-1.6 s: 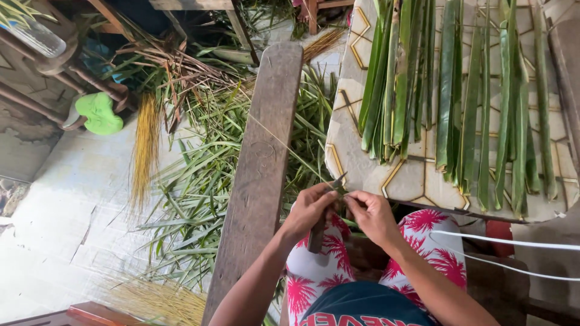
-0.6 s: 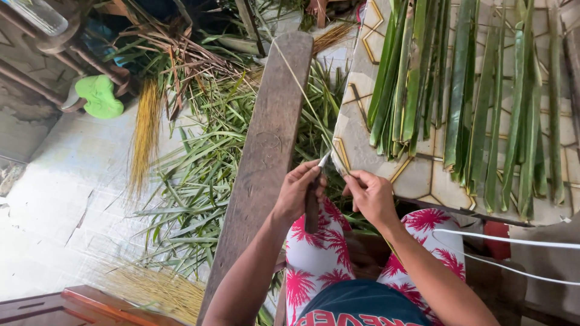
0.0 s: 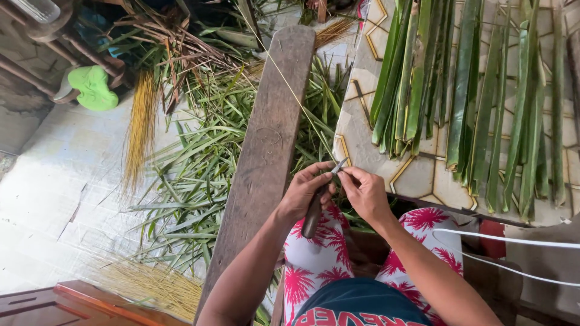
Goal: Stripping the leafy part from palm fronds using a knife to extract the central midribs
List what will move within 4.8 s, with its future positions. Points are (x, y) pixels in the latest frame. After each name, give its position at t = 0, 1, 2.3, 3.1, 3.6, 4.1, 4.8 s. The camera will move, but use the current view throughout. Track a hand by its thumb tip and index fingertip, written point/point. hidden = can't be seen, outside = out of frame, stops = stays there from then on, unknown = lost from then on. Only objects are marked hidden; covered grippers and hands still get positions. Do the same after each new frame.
wooden-handled knife: (321, 196) (320, 192) (304, 182) (275, 160) (318, 187) (315, 185) (286, 166)
thin palm leaf midrib: (304, 110) (297, 107) (287, 107) (289, 106) (311, 118) (310, 117) (298, 113)
left hand: (331, 175)/(334, 164) (330, 171)/(332, 162) (312, 157)/(315, 148) (277, 134)/(278, 120) (333, 168)/(336, 159) (329, 166)/(333, 157) (290, 141)/(291, 127)

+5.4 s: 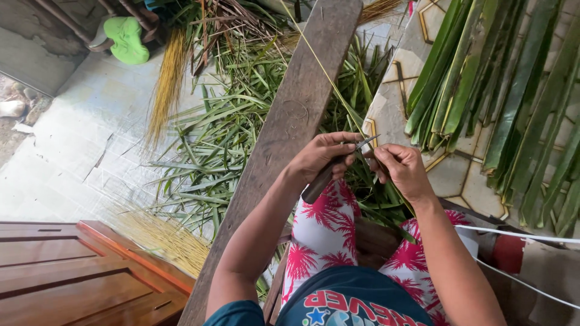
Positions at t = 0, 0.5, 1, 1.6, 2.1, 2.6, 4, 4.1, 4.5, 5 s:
wooden-handled knife: (333, 166) (338, 171) (340, 169) (324, 152) (308, 142) (283, 129) (310, 145) (301, 141) (320, 155) (326, 159)
thin palm leaf midrib: (336, 91) (339, 86) (337, 84) (321, 92) (313, 89) (316, 88) (312, 91) (311, 96) (333, 86) (328, 91)
left hand: (354, 147)/(362, 137) (360, 152)/(367, 143) (359, 150)/(366, 142) (334, 130)/(340, 120) (318, 116)/(322, 106) (286, 102)/(289, 87) (317, 121)/(321, 111) (307, 113)/(310, 103) (333, 131)/(340, 121) (338, 135)/(344, 126)
right hand: (376, 150)/(370, 159) (373, 149)/(369, 156) (370, 149)/(367, 159) (369, 154)/(366, 160) (367, 157)/(364, 165) (370, 156)/(365, 159) (369, 158)/(366, 157) (368, 159)/(365, 160) (373, 151)/(367, 155) (373, 152)/(367, 159)

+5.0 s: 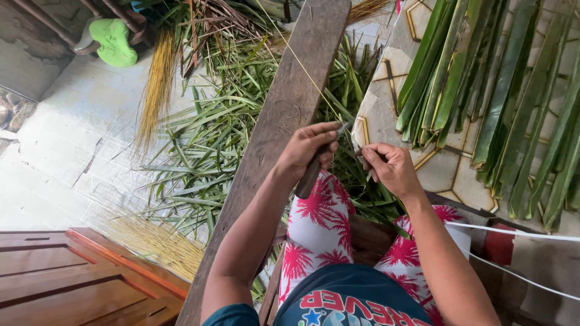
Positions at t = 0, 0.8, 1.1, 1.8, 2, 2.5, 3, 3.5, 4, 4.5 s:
wooden-handled knife: (319, 158) (326, 168) (327, 167) (296, 140) (290, 133) (327, 167) (303, 142) (331, 168) stops
thin palm leaf midrib: (319, 91) (321, 87) (320, 88) (300, 94) (309, 89) (321, 89) (303, 94) (325, 85) (324, 86) (318, 89)
left hand: (331, 135)/(336, 125) (345, 148)/(351, 139) (344, 146)/(350, 139) (298, 112)/(300, 104) (284, 107)/(284, 99) (343, 144)/(350, 135) (304, 116)/(307, 105) (349, 146)/(355, 137) (352, 149)/(357, 139) (348, 144)/(352, 137)
right hand: (365, 150)/(360, 158) (364, 151)/(359, 154) (363, 152)/(359, 154) (361, 157)/(358, 156) (362, 155)/(358, 155) (363, 152)/(358, 153) (361, 158)/(359, 153) (364, 150)/(360, 148) (364, 150)/(361, 148) (361, 151)/(359, 143)

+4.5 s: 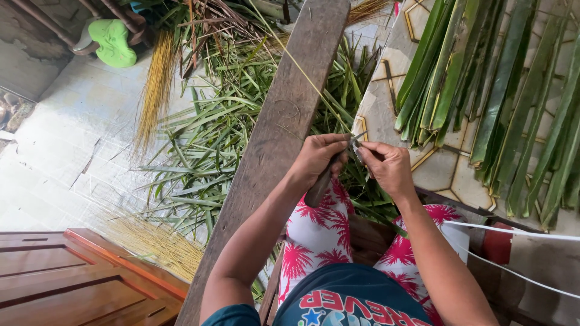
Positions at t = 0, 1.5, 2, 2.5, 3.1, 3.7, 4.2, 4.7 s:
wooden-handled knife: (331, 168) (334, 170) (333, 167) (323, 158) (308, 140) (328, 167) (316, 154) (299, 145)
thin palm leaf midrib: (317, 90) (332, 83) (330, 84) (325, 87) (309, 89) (325, 86) (316, 89) (316, 89)
left hand: (347, 144)/(351, 137) (350, 148)/(356, 137) (349, 145)/(355, 136) (335, 132)/(340, 123) (313, 114)/(316, 104) (347, 146)/(353, 138) (328, 130)/(334, 122) (303, 112)/(306, 103)
right hand: (360, 151)/(358, 143) (366, 147)/(360, 145) (367, 148)/(360, 149) (363, 153)/(357, 153) (360, 157)/(354, 156) (362, 152)/(359, 147) (361, 157)/(359, 151) (362, 155)/(358, 153)

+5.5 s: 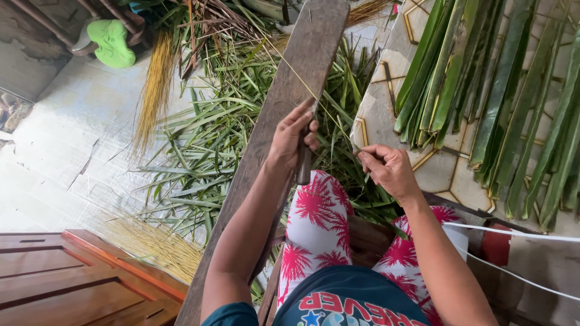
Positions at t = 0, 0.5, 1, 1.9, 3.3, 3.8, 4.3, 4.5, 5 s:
wooden-handled knife: (305, 142) (327, 166) (309, 150) (328, 168) (316, 149) (337, 172) (324, 159) (321, 154) (322, 163)
thin palm leaf midrib: (308, 90) (318, 88) (308, 91) (321, 87) (317, 89) (325, 86) (317, 89) stops
left hand: (308, 115)/(310, 101) (345, 145)/(351, 138) (322, 125)/(326, 118) (346, 146)/(353, 138) (322, 124)/(327, 114) (354, 149)/(357, 142) (334, 133)/(339, 127) (331, 128)/(335, 121) (335, 136)/(339, 129)

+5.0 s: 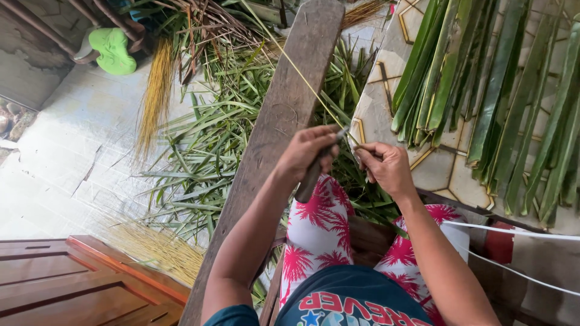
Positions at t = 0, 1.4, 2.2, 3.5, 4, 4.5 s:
wooden-handled knife: (320, 163) (328, 169) (323, 160) (333, 169) (308, 149) (331, 171)
thin palm leaf midrib: (314, 91) (308, 92) (303, 96) (309, 91) (301, 97) (306, 93)
left hand: (332, 137)/(336, 129) (344, 146)/(349, 141) (335, 135)/(338, 131) (349, 148)/(355, 141) (312, 124)/(316, 117) (348, 150)/(353, 143)

